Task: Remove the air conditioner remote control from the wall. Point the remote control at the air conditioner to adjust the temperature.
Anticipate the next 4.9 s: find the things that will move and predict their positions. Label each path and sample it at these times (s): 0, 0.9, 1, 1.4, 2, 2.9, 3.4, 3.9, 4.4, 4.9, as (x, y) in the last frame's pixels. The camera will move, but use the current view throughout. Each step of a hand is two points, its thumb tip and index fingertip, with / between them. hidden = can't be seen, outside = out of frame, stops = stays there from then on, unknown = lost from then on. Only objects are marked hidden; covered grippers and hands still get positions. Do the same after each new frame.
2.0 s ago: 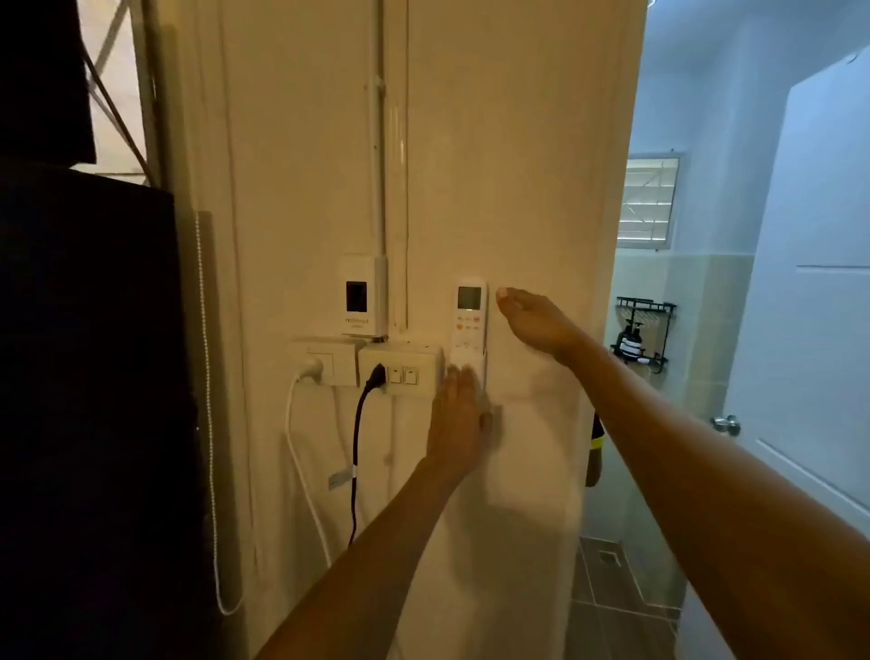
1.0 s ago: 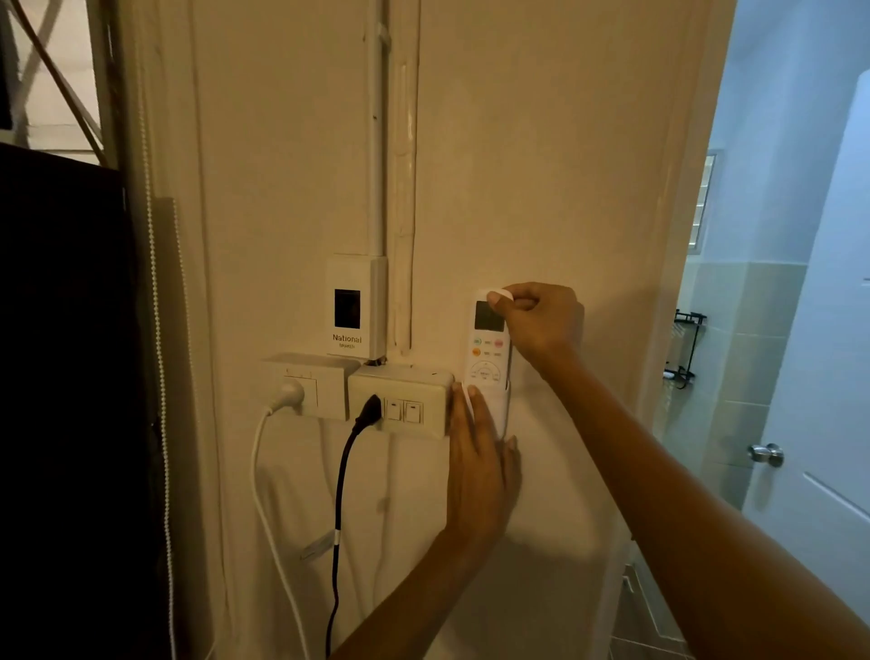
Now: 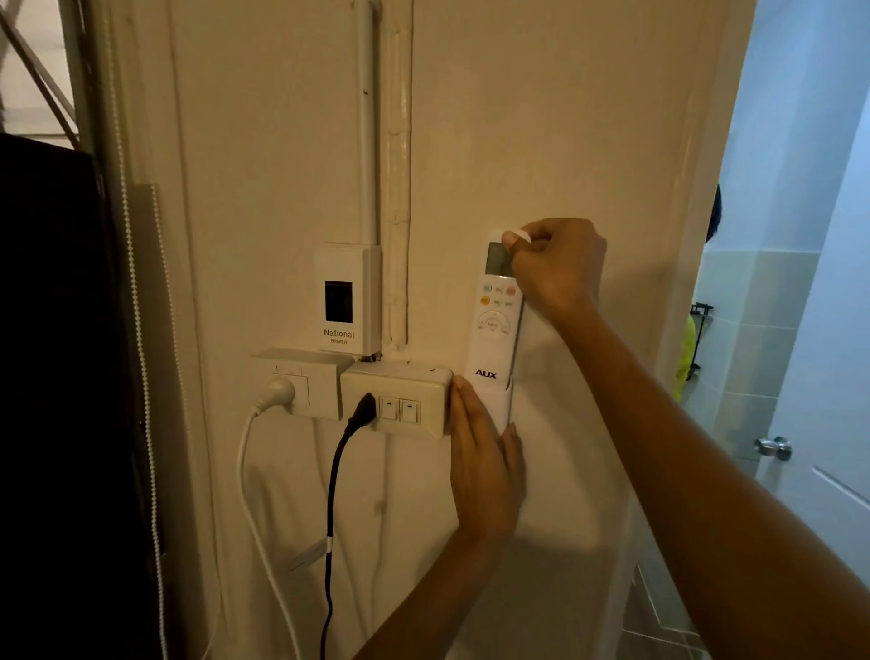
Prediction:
white AUX remote control: (496, 316) (511, 378) (521, 385) (534, 412) (437, 441) hidden hidden hidden hidden hidden
left hand: (514, 424)/(461, 381) (459, 367)/(504, 372) (476, 375)/(513, 383) (519, 452)/(528, 411) (423, 494)/(425, 438) unknown
right hand: (507, 229)/(509, 250) (510, 286)/(522, 305) (516, 290)/(528, 309) (521, 310)/(531, 329) (482, 424)/(460, 432) unknown

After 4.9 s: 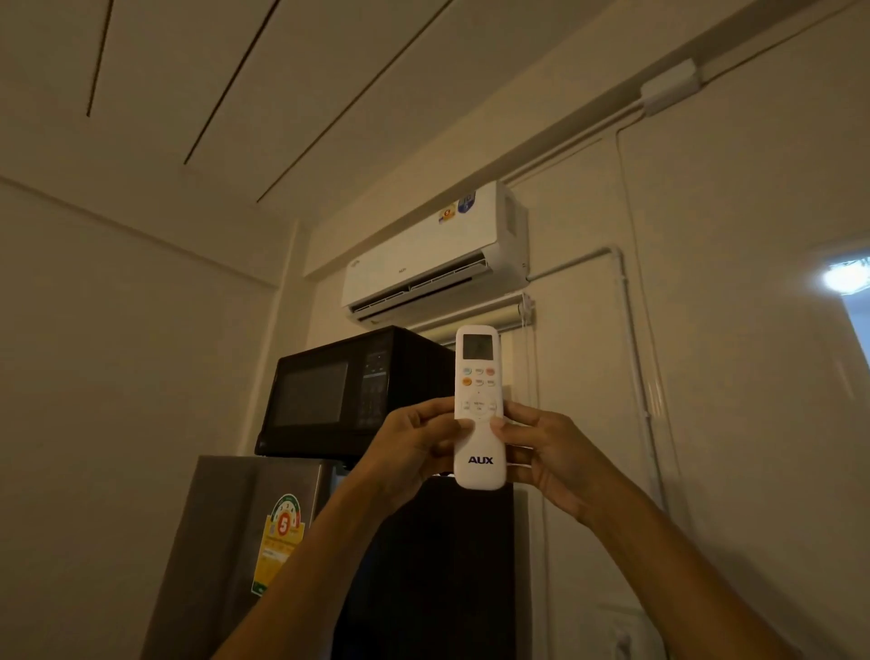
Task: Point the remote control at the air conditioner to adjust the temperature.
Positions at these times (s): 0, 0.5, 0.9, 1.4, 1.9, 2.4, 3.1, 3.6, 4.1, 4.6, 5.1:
white AUX remote control: (478, 407) (479, 423) (485, 437) (485, 445) (483, 449) (477, 449) (475, 454) (474, 455) (472, 454) (469, 453) (475, 462)
left hand: (463, 421)/(472, 400) (464, 439)/(473, 419) (468, 453)/(478, 431) (470, 464)/(479, 437) (467, 466)/(476, 439) (460, 466)/(470, 441) (459, 472)/(467, 445) (459, 473)/(467, 444) (458, 474)/(466, 443) (454, 473)/(463, 443) (459, 479)/(469, 450)
right hand: (488, 424)/(479, 397) (492, 433)/(480, 418) (498, 416)/(484, 430) (493, 421)/(483, 437) (489, 425)/(482, 442) (483, 424)/(477, 443) (480, 431)/(475, 446) (480, 430)/(473, 446) (478, 429)/(471, 446) (482, 447)/(469, 446) (483, 482)/(473, 456)

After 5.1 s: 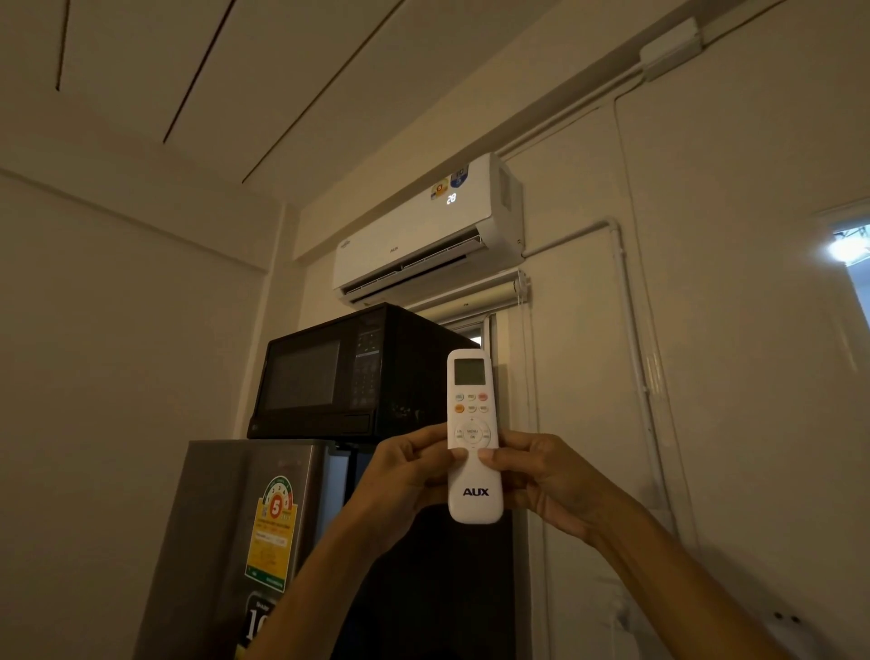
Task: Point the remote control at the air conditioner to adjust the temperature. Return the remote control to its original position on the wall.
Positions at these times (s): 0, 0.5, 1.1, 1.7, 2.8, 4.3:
white AUX remote control: (473, 435) (481, 438) (482, 441) (480, 446) (553, 537) outside
left hand: (457, 453)/(467, 423) (465, 462)/(473, 428) (469, 464)/(477, 430) (467, 469)/(474, 435) (544, 568)/(547, 525) outside
right hand: (482, 456)/(471, 430) (490, 460)/(478, 432) (491, 462)/(481, 432) (487, 467)/(478, 438) (569, 571)/(549, 528) (755, 601)/(735, 586)

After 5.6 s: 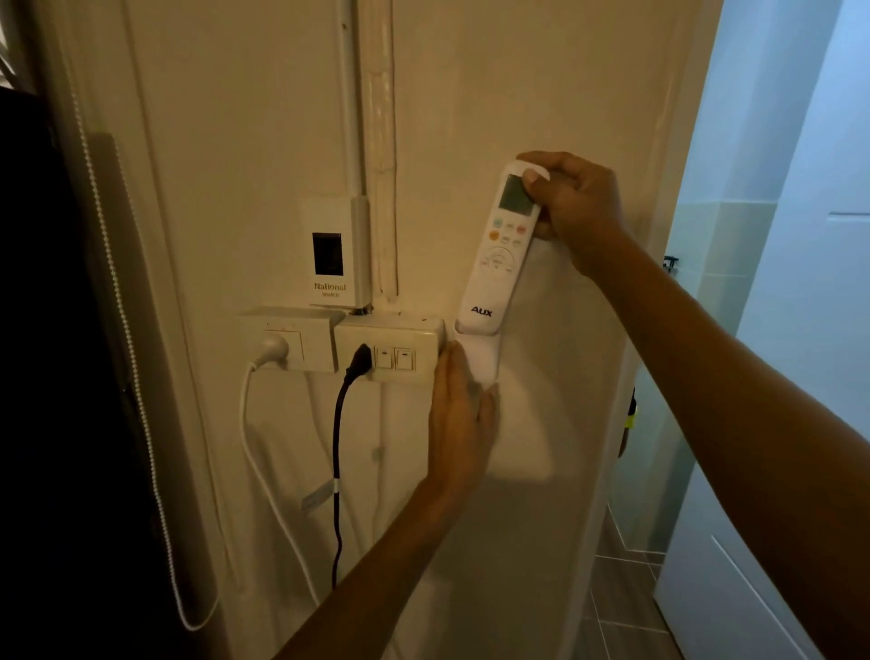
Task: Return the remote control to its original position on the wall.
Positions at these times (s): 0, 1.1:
white AUX remote control: (502, 250) (480, 304)
left hand: (485, 385)/(455, 341) (502, 371)/(455, 331)
right hand: (527, 176)/(515, 163) (483, 236)/(479, 220)

